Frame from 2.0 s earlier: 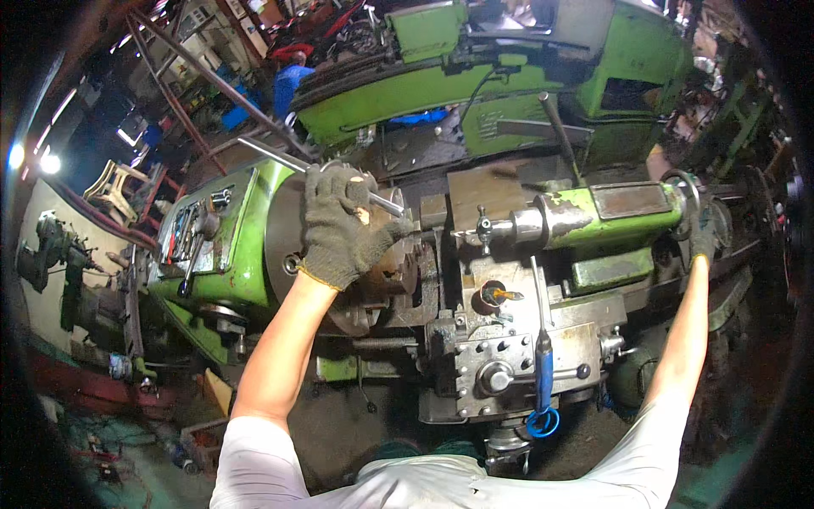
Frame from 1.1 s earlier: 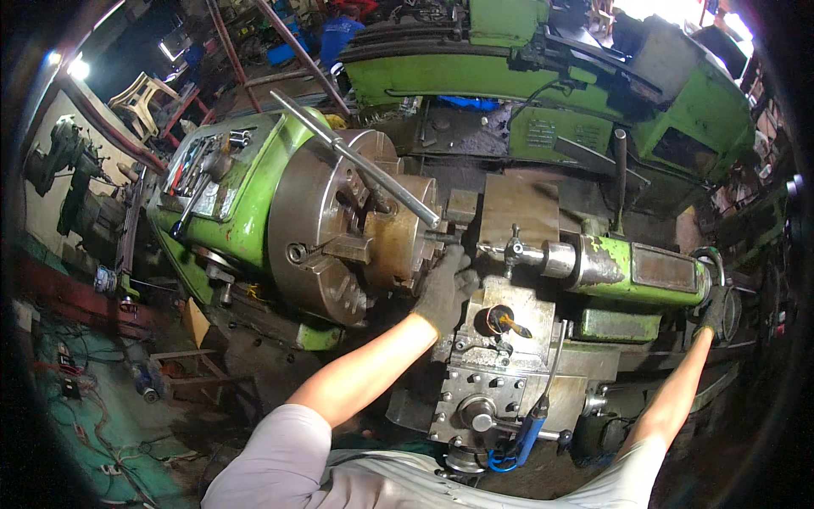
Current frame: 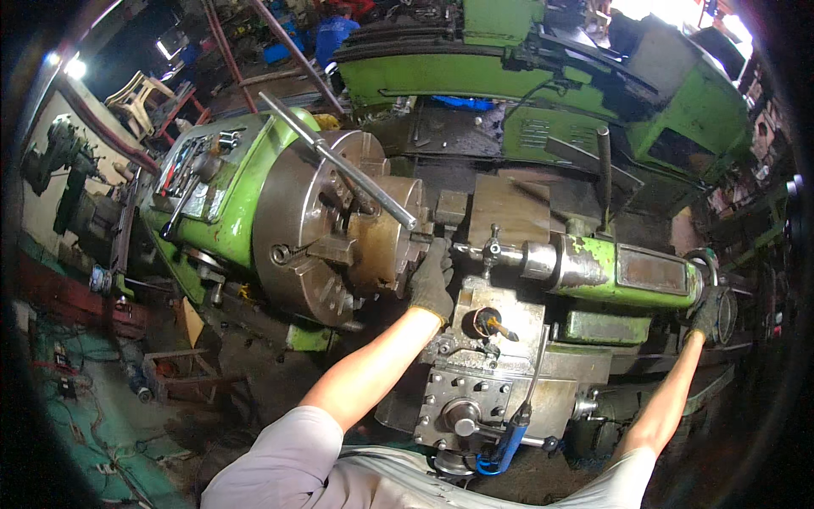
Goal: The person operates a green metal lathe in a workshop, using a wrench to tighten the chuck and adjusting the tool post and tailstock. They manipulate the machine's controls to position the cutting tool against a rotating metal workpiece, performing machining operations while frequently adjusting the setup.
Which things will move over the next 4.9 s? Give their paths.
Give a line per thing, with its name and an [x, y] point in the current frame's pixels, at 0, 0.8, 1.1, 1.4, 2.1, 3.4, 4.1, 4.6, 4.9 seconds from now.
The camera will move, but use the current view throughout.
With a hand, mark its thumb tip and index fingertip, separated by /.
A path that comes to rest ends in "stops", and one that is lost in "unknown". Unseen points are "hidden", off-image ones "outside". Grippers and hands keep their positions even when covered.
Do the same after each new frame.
right hand: [715, 274]/[716, 265] [713, 273]/[709, 266] [710, 268]/[710, 256] [712, 280]/[704, 276] [710, 276]/[702, 278] [717, 280]/[707, 279] [715, 279]/[707, 277] [711, 274]/[715, 279] [711, 273]/[716, 279]

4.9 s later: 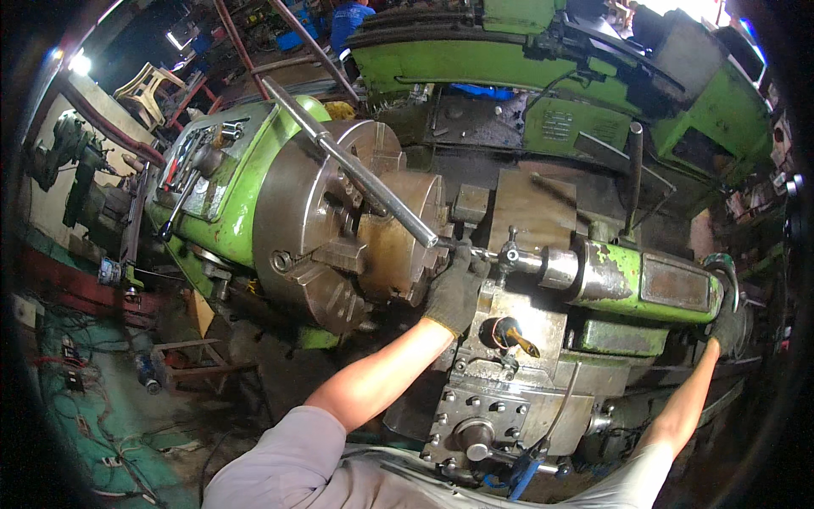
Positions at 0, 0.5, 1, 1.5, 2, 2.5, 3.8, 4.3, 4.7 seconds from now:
T-handle chuck wrench with extension pipe: [350, 162] [350, 162] [350, 162] [350, 162] [350, 162] [347, 126] [428, 118] [441, 126] [443, 138]
tailstock handwheel: [724, 289] [722, 293] [727, 296] [727, 302] [723, 291] [720, 314] stops
short metal rod workpiece: [448, 243] [447, 242] [444, 240] [449, 239] [446, 251] [446, 251] [446, 251] [472, 242] [478, 240]
left hand: [462, 248]/[472, 242] [466, 245]/[476, 245] [470, 255]/[477, 257] [465, 245]/[477, 249] [467, 282]/[470, 278] [430, 180]/[406, 137] [403, 161]/[391, 122] [405, 149]/[395, 134] [400, 162]/[391, 139]
right hand: [732, 289]/[736, 296] [734, 287]/[734, 293] [732, 282]/[732, 287] [735, 282]/[734, 284] [732, 285]/[741, 289] [753, 341]/[761, 336] [526, 168]/[529, 155] [483, 237]/[469, 232] [492, 234]/[485, 231]

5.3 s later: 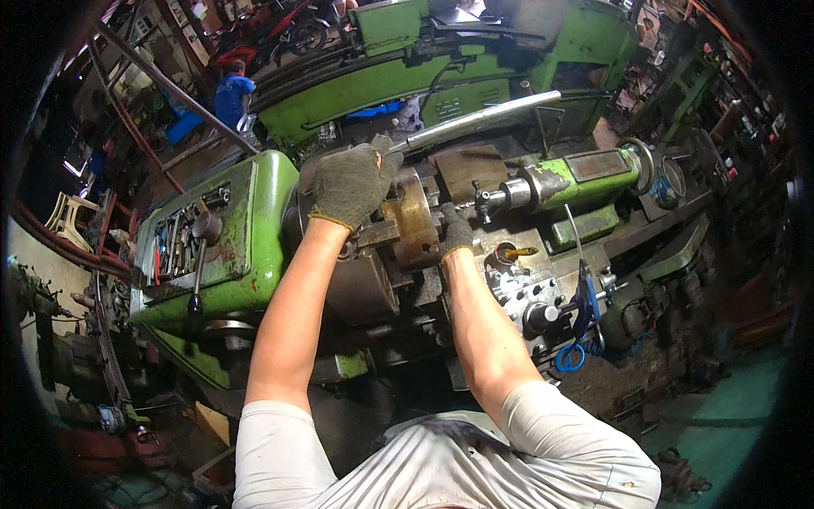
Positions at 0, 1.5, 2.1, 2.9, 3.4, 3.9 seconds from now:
T-handle chuck wrench with extension pipe: [445, 129] [397, 242] [395, 127] [420, 133] [442, 138] [451, 148]
left hand: [403, 156]/[387, 154] [395, 142]/[383, 98] [419, 210]/[411, 164] [418, 161]/[394, 141] [406, 156]/[387, 149] [419, 156]/[407, 143]
right hand: [452, 202]/[442, 206] [460, 203]/[447, 208] [483, 95]/[492, 80] [470, 133]/[476, 111] [537, 143]/[560, 130] [547, 187]/[580, 187]

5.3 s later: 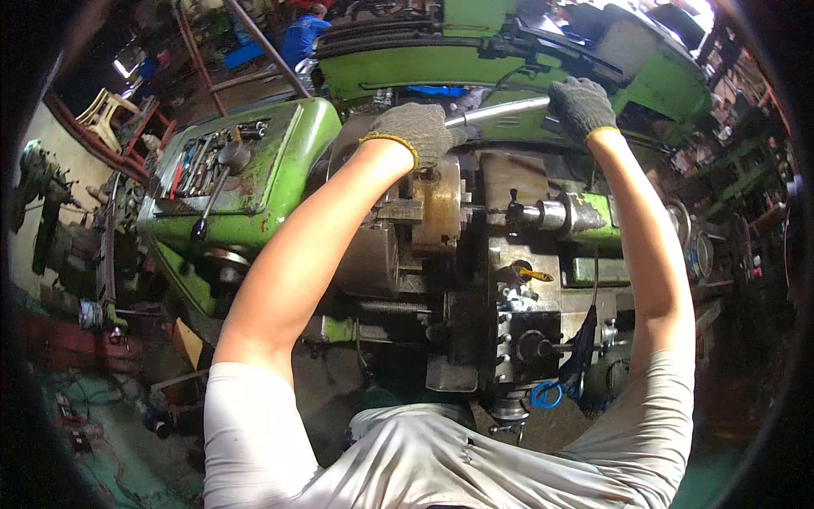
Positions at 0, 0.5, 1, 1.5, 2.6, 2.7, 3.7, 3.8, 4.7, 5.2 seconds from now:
T-handle chuck wrench with extension pipe: [481, 115] [463, 113] [466, 111] [457, 111] [498, 159] [498, 161] [489, 167] [495, 175] [511, 165] [478, 120]
left hand: [464, 139]/[434, 133] [435, 147]/[419, 134] [413, 139]/[398, 145] [409, 138]/[392, 139] [429, 137]/[436, 126] [428, 140]/[437, 127] [451, 129]/[447, 127] [459, 132]/[455, 128] [445, 142]/[461, 130] [444, 130]/[429, 127]
right hand: [559, 106]/[559, 94] [483, 118]/[485, 98] [530, 98]/[538, 79] [524, 98]/[540, 82] [594, 245]/[613, 244] [594, 248]/[612, 247] [541, 272]/[575, 300] [545, 275]/[579, 305] [582, 244]/[591, 232] [557, 123]/[555, 114]

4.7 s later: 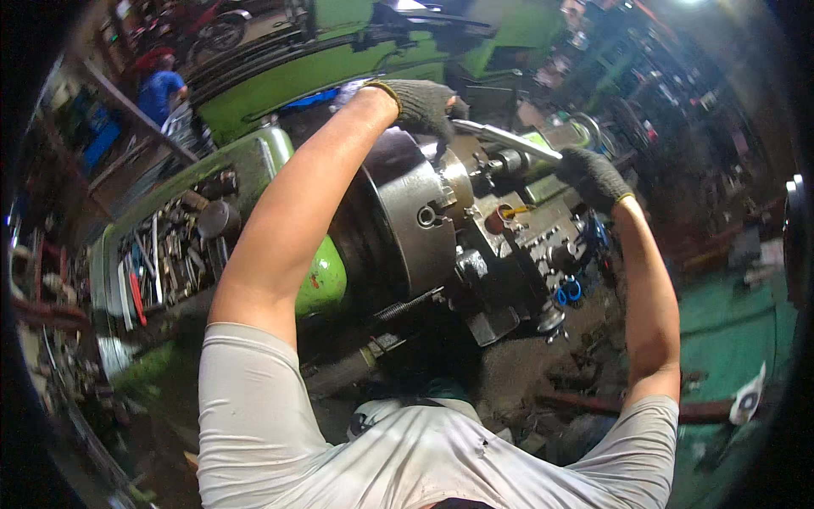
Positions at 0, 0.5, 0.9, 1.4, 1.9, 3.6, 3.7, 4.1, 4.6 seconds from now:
T-handle chuck wrench with extension pipe: [499, 136] [451, 107] [446, 109] [439, 99] [443, 97] hidden hidden hidden hidden
large round lathe chuck: [415, 204] [415, 204] [415, 204] [415, 204] [415, 204] [415, 204] [415, 204] [415, 204] [398, 204]
left hand: [449, 133]/[449, 119] [445, 122]/[423, 124] [442, 135]/[424, 134] [414, 131]/[395, 130] [396, 132]/[376, 129] [327, 384]/[327, 380] [337, 385]/[330, 387] [338, 315]/[325, 326] [384, 146]/[333, 131]
right hand: [563, 174]/[564, 163] [499, 93]/[494, 86] [487, 91]/[482, 81] [488, 83]/[491, 66] [498, 84]/[498, 71] [592, 308]/[594, 305] [600, 320]/[603, 312] [604, 254]/[610, 253] [586, 126]/[592, 124]

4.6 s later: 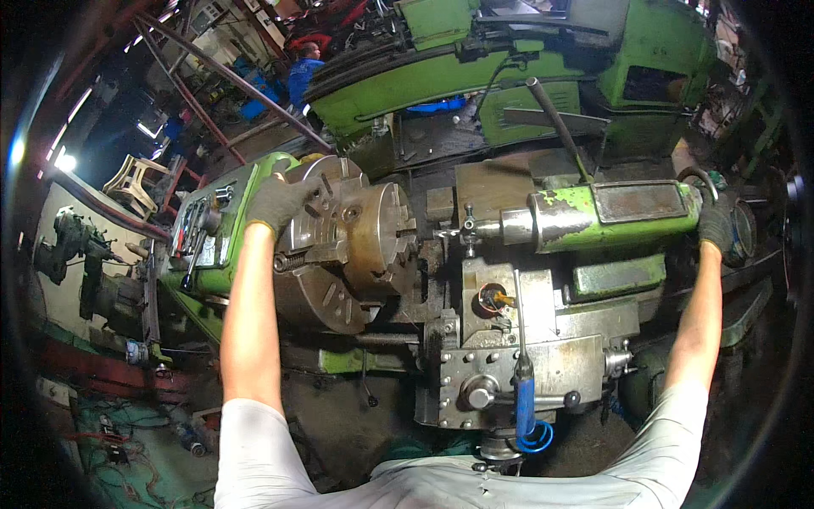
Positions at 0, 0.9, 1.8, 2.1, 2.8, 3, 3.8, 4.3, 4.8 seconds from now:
thin spindle start lever: [366, 384] [366, 384] [366, 384] [366, 384] [362, 371] [352, 370] hidden hidden hidden
left hand: [314, 186]/[288, 166] [297, 260]/[249, 241] [200, 254]/[200, 263] [221, 252]/[222, 259] [371, 368]/[378, 370] [364, 365]/[359, 364] [492, 306]/[494, 273] [491, 306]/[493, 275] [497, 298]/[494, 274]
right hand: [705, 187]/[716, 186] [708, 282]/[714, 282] [582, 433]/[586, 433] [575, 455]/[574, 458] [634, 446]/[644, 442] [647, 408]/[655, 399] [509, 330]/[502, 310] [525, 307]/[517, 293] [522, 306]/[520, 297]

